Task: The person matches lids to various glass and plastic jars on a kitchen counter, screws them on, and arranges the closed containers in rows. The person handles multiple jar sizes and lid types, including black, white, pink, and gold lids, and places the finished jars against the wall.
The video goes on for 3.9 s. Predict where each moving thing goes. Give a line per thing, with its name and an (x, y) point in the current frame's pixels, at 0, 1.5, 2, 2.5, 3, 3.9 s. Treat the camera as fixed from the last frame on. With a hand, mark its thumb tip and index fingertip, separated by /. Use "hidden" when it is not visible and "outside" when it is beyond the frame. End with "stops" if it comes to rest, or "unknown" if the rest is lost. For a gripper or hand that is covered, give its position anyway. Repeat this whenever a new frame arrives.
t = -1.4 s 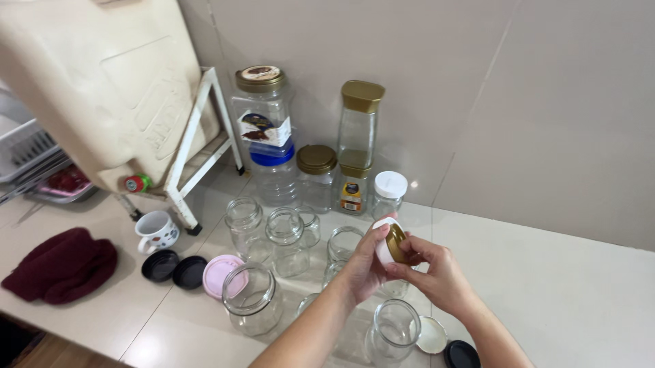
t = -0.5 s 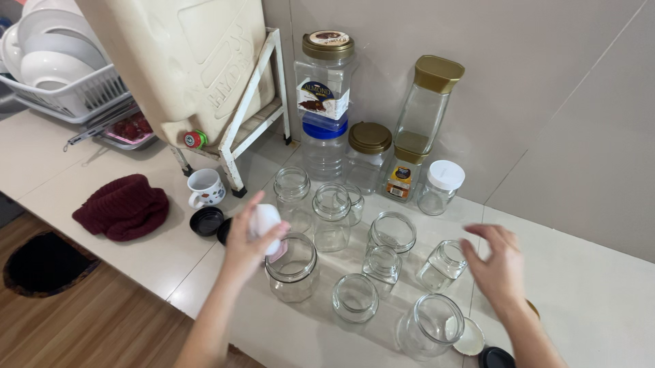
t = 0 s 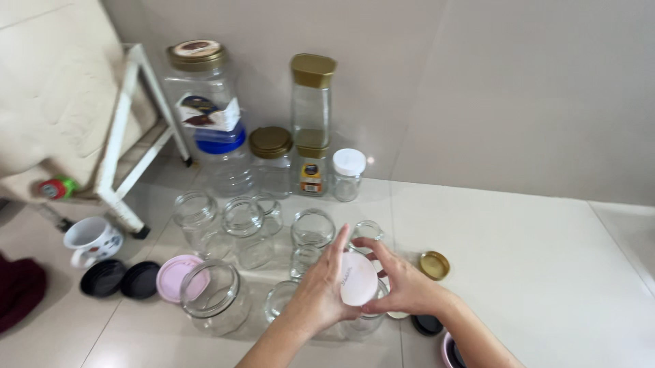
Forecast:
white plastic lid: (357, 279) (382, 218) (381, 141) (361, 125) stops
medium round glass jar: (363, 312) (373, 264) (369, 172) (358, 150) stops
short wide glass jar: (312, 235) (312, 235) (312, 235) (312, 235) (318, 231) (430, 225)
small black lid: hidden hidden hidden hidden (467, 341) (477, 355)
left hand: (362, 316)/(342, 223) (390, 269)/(352, 175) (377, 205)/(321, 138) (323, 235)/(305, 200) (336, 248)/(311, 204) (429, 256)/(430, 189)
right hand: (362, 311)/(356, 242) (382, 244)/(388, 179) (367, 157)/(392, 125) (348, 139)/(373, 111) (409, 200)/(414, 186) (479, 348)/(465, 328)

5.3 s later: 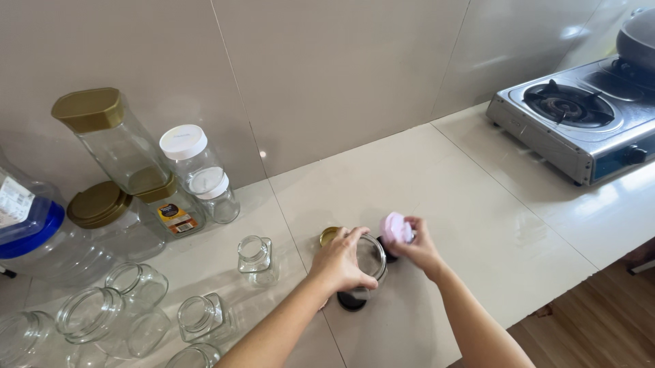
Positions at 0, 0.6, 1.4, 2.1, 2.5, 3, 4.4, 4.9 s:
short wide glass jar: (363, 264) (394, 269) (371, 283) (368, 244) (309, 212) (272, 220) (266, 191) (254, 189)
pink lid with red marking: (396, 229) (405, 224) (376, 264) (376, 225) (313, 194) (278, 199) (270, 171) (267, 163)
left hand: (372, 289)/(365, 230) (400, 298)/(389, 238) (386, 305)/(368, 246) (386, 266)/(351, 202) (337, 228)/(280, 182) (296, 229)/(238, 191) (193, 304)/(161, 283) (75, 351)/(36, 338)
right hand: (390, 244)/(404, 218) (408, 242)/(404, 204) (391, 296)/(362, 242) (376, 245)/(385, 195) (326, 221)/(348, 175) (269, 228)/(284, 160) (253, 189)/(267, 151) (242, 173)/(257, 132)

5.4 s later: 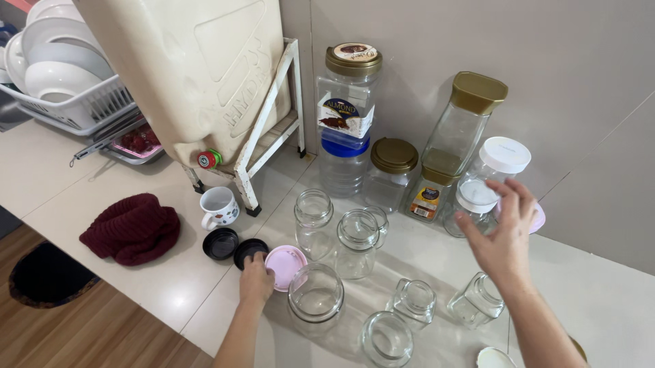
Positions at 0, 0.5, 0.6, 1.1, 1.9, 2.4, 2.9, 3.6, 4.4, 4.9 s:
pink lid with red marking: (286, 267) (319, 244) (322, 246) (300, 288) (300, 287) (303, 289) (310, 285) (305, 288) (496, 215) (545, 177)
large round glass jar: (315, 300) (315, 300) (315, 300) (299, 301) (303, 302) (305, 305) (312, 303) (309, 305) (464, 263) (517, 206)
left hand: (270, 270)/(264, 254) (317, 258)/(322, 246) (319, 259)/(329, 252) (311, 337)/(317, 264) (312, 330)/(321, 261) (316, 330)/(322, 262) (318, 328)/(323, 260) (316, 327)/(319, 262) (447, 290)/(429, 198) (375, 261)/(373, 248)
right hand: (459, 217)/(489, 184) (318, 269)/(337, 206) (313, 268)/(338, 206) (314, 331)/(295, 270) (310, 320)/(304, 262) (316, 324)/(307, 270) (319, 320)/(332, 269) (323, 321)/(304, 259) (452, 269)/(502, 214) (500, 209)/(565, 188)

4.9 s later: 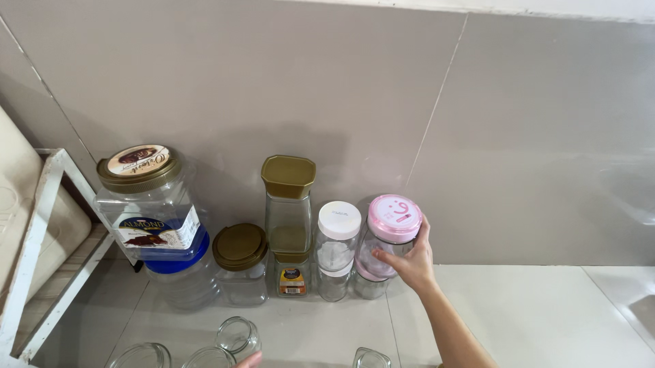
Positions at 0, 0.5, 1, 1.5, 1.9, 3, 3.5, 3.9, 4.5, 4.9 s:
pink lid with red marking: (395, 217) (386, 206) (395, 225) stops
left hand: (276, 354)/(274, 331) outside outside outside outside outside outside outside outside outside/(311, 353)
right hand: (373, 251)/(418, 210) (368, 248)/(418, 205) (432, 329)/(441, 307) outside outside outside outside/(348, 363) outside (344, 352)/outside outside/(362, 357)

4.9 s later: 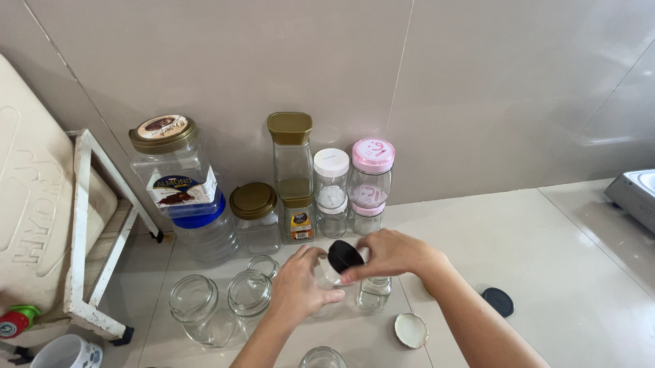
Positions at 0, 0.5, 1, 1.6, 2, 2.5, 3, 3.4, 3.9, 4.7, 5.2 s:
small gold lid: (440, 284) (440, 284) (440, 284) (440, 284) (440, 284) (440, 284) (440, 284) (440, 284) (440, 284) (434, 281) (323, 249)
small black lid: (346, 258) (329, 241) (313, 232) (324, 228) stops
small black lid: (497, 302) (497, 302) (487, 297) (411, 262) (374, 279) (370, 272) (369, 266) (370, 271) (362, 247) (357, 229) (357, 229)
small square glass jar: (331, 276) (327, 260) (313, 248) (324, 248) stops
small square glass jar: (374, 292) (374, 292) (374, 292) (374, 292) (367, 295) (365, 292) (366, 286) (369, 290) (359, 271) (357, 253) (357, 253)
left hand: (340, 298)/(324, 255) (338, 269)/(315, 237) (328, 255)/(299, 237) (376, 317)/(356, 251) (384, 311)/(377, 273) (381, 309)/(371, 268) (383, 306)/(371, 268) (385, 308)/(368, 264) (342, 263)/(306, 244) (340, 286)/(305, 256) (289, 255)/(276, 230)
right hand: (349, 288)/(363, 257) (352, 249)/(356, 213) (469, 295)/(479, 277) (406, 285)/(402, 250) (382, 300)/(366, 270) (359, 281)/(373, 263) (358, 279)/(388, 273) (375, 289)/(373, 262) (359, 265)/(363, 235) (424, 299)/(427, 261) (321, 261)/(322, 241)

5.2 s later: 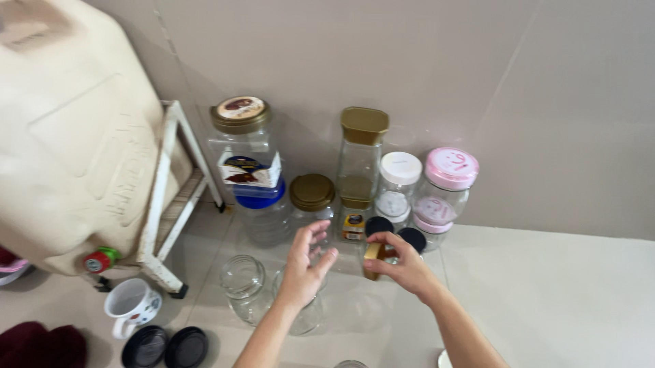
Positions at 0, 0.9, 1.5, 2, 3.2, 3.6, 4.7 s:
small gold lid: (372, 260) (305, 249) (327, 190) (347, 219) (459, 253) (440, 262) (440, 250)
small round glass jar: hidden hidden (312, 210) (322, 224) (454, 276) (439, 280) (435, 266)
cream metal lid: outside outside outside outside outside outside (426, 343)
left hand: (336, 253)/(328, 225) (292, 243)/(288, 222) (285, 198)/(300, 194) (302, 201)/(316, 208) (380, 284)/(372, 255) (373, 288)/(367, 264) outside/(363, 339)
right hand: (367, 266)/(372, 245) (313, 277)/(314, 249) (319, 220)/(342, 186) (337, 247)/(335, 199) (446, 273)/(458, 240) (433, 282)/(437, 246) (421, 352)/(421, 315)

